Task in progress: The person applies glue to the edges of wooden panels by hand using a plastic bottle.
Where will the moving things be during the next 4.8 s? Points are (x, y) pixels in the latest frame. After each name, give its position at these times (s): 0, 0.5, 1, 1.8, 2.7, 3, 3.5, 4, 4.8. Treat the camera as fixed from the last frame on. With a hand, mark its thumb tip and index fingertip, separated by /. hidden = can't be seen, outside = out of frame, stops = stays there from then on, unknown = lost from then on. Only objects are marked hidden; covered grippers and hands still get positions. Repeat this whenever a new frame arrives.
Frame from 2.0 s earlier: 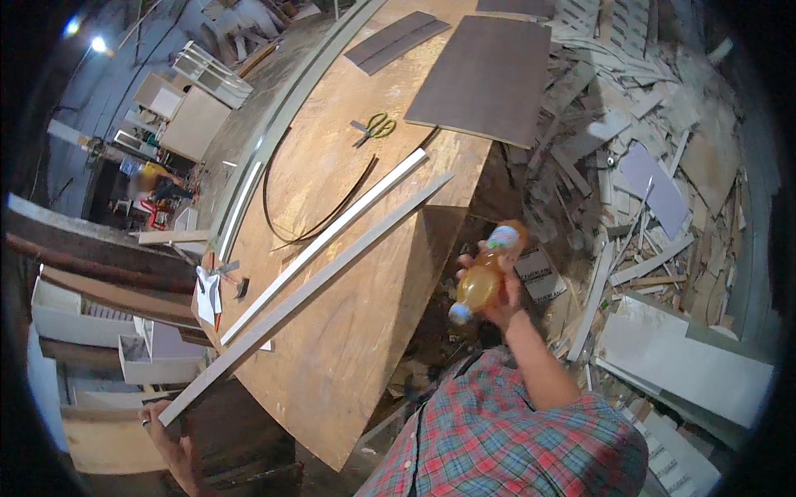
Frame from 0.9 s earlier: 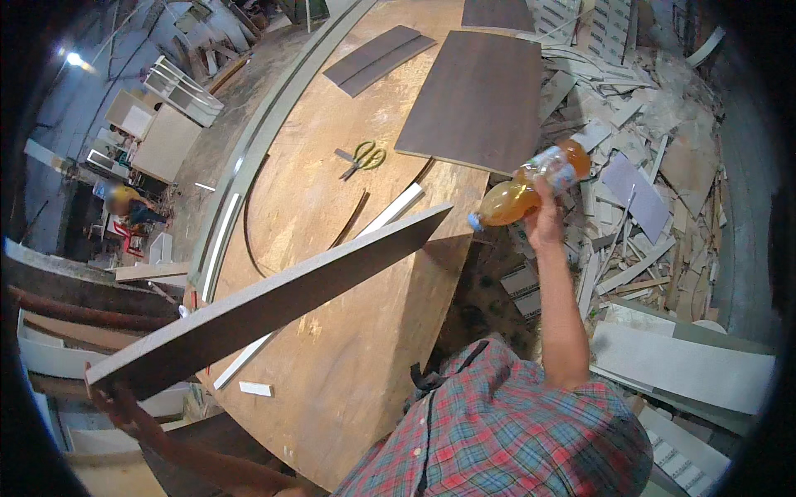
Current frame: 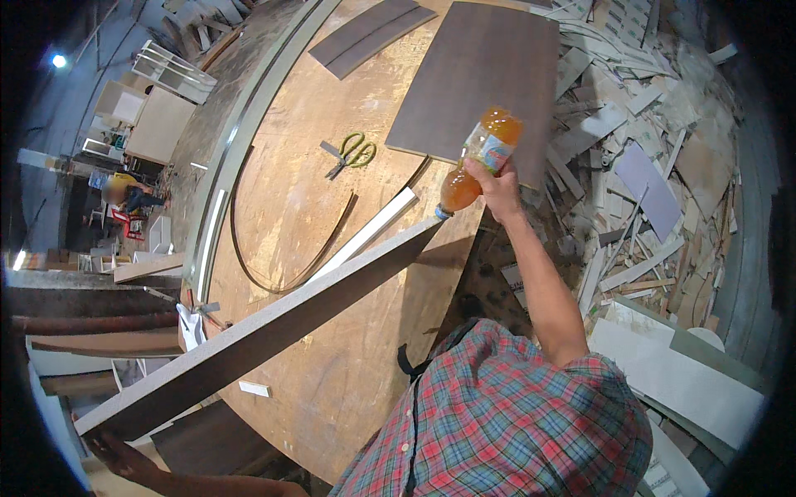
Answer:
plastic bottle of amber glue: (480, 159) (434, 163) (471, 161) (389, 199) (412, 214) (463, 184) (485, 190) (104, 380) hidden
long narrow dark wood panel: (267, 326) (266, 330) (263, 332) (241, 353) (239, 354) (248, 347) (227, 373) (185, 427) (181, 442)
left hand: (97, 431)/(82, 425) (99, 427)/(82, 417) (104, 430)/(87, 420) (114, 436)/(91, 425) (118, 438)/(94, 427) (114, 436)/(95, 429) (118, 455)/(93, 437) (135, 452)/(107, 435) (145, 453)/(115, 439)
right hand: (468, 163)/(479, 145) (415, 185)/(423, 153) (461, 166)/(465, 152) (375, 222)/(377, 181) (393, 240)/(400, 206) (452, 193)/(458, 174) (485, 187)/(481, 156) (125, 422)/(84, 332) unknown

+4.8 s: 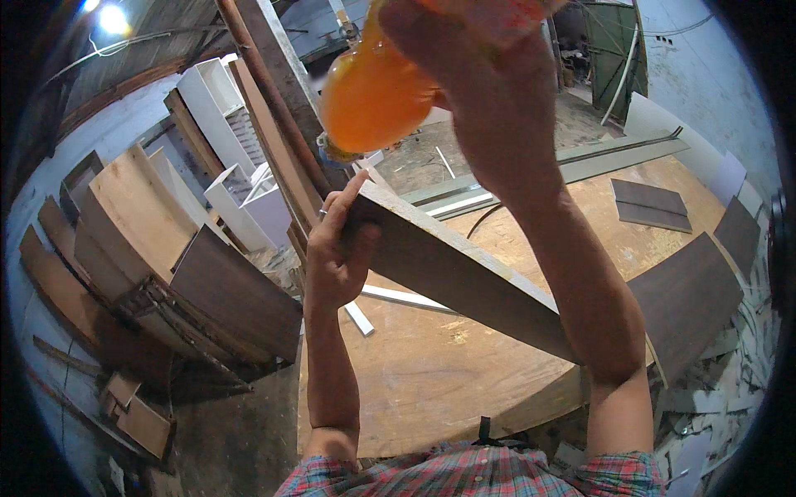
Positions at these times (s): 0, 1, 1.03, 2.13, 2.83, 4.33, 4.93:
plastic bottle of amber glue: (398, 62) (351, 71) (356, 68) (652, 281) (589, 143) (655, 303) (517, 113)
long narrow dark wood panel: (454, 271) (463, 268) (466, 269) (484, 288) (470, 279) (478, 290) (456, 281)
left hand: (381, 225)/(362, 176) (383, 218)/(366, 170) (381, 219)/(363, 170) (353, 212)/(338, 172) (365, 212)/(348, 169) (344, 215)/(329, 174) (367, 232)/(352, 187)
right hand: (373, 45)/outside (372, 55)/(376, 17) (383, 51)/(389, 12) (638, 291)/(646, 270) (525, 180)/(587, 97) (643, 310)/(652, 297) (456, 135)/(497, 76)

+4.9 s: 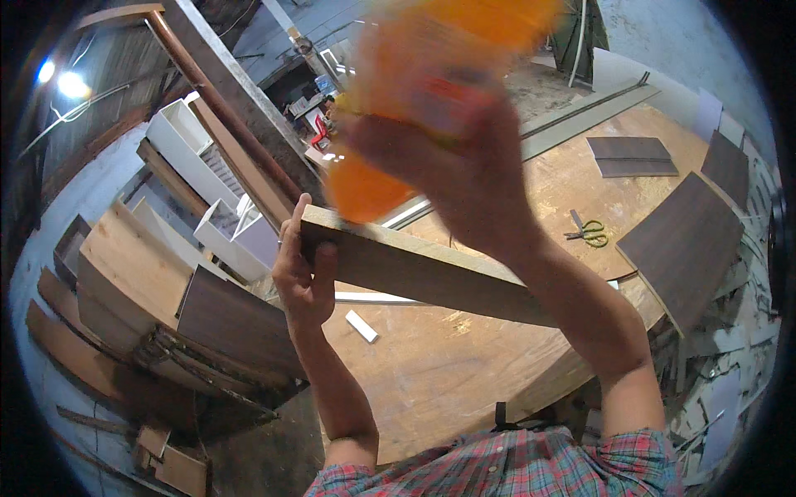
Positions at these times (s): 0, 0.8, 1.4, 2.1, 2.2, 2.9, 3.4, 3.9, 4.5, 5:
plastic bottle of amber glue: (420, 93) (664, 264) (663, 267) (711, 270) (710, 278) (675, 292) (665, 272) (665, 291) (631, 411) (616, 465)
long narrow dark wood panel: (429, 271) (457, 304) hidden hidden hidden (463, 301) (451, 295) (447, 321) (472, 342) (482, 343)
left hand: (330, 241)/(310, 201) (279, 261)/(260, 227) unknown
right hand: (360, 134)/(393, 62) (655, 266)/(660, 252) (654, 268)/(662, 255) (706, 265)/(707, 261) (705, 272)/(708, 269) (676, 286)/(683, 283) (653, 277)/(662, 263) (693, 302)/(672, 269) (643, 407)/(638, 400) (633, 466)/(625, 452)

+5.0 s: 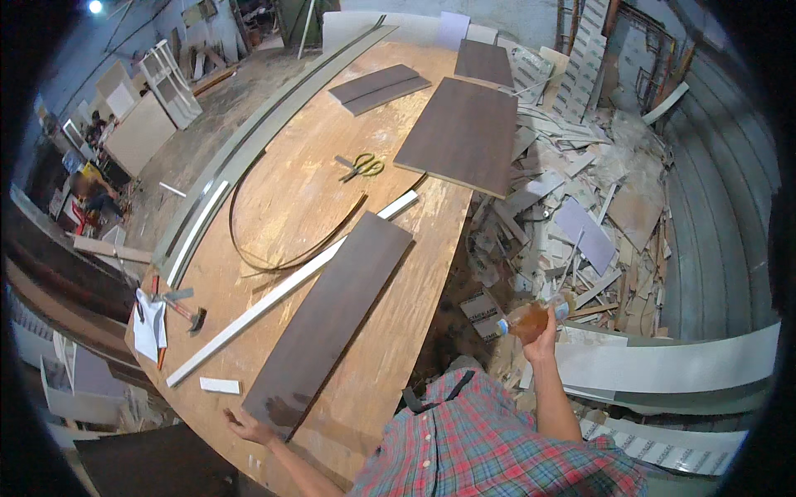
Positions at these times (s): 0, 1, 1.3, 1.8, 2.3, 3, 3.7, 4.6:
plastic bottle of amber glue: (536, 317) (601, 310) (602, 324) hidden hidden (600, 194) hidden (604, 227)
long narrow dark wood panel: (330, 323) (319, 298) stops
small dark wood panel: (374, 83) (374, 83) (374, 83) (374, 83) (374, 82) (383, 92) (383, 99) (375, 112)
small dark wood panel: (388, 96) (388, 96) (388, 96) (388, 96) (387, 96) (402, 109) (403, 113) (400, 126)
left hand: (238, 411)/(226, 409) (408, 181)/(391, 162) (378, 145)/(351, 133) (363, 117)/(342, 132) (362, 114)/(343, 122) (363, 106)/(341, 101) (364, 117)/(338, 112) (355, 131)/(337, 145)
right hand: (551, 306)/(533, 304) (615, 310)/(604, 309) (609, 316)/(605, 316) (629, 253)/(625, 252) (611, 193)/(604, 206) (619, 186)/(614, 204) (631, 209)/(622, 218) (619, 221)/(609, 221)

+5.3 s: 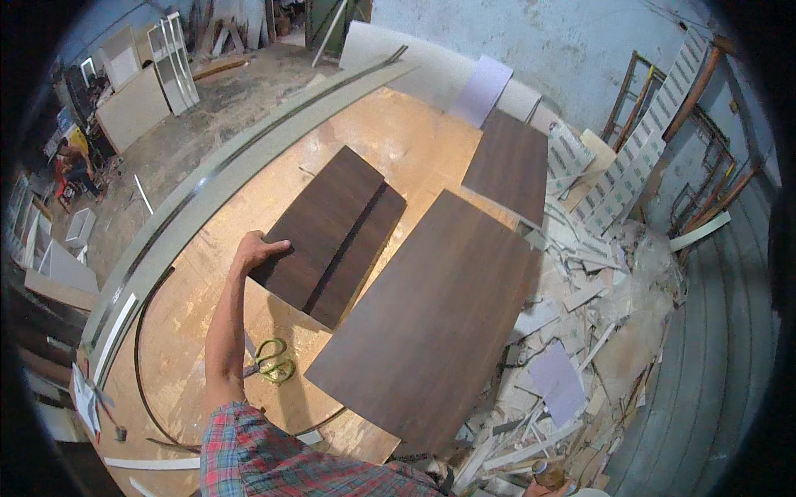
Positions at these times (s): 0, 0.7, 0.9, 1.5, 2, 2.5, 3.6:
plastic bottle of amber glue: (547, 476) (530, 471) (524, 479) (468, 490) outside outside outside
small dark wood panel: (317, 226) outside hidden outside outside outside outside
left hand: (290, 246)/(269, 247) outside unknown
right hand: (567, 481)/(557, 486) (549, 472)/(540, 462) (542, 480)/(536, 469) (488, 490)/(475, 477) outside outside outside

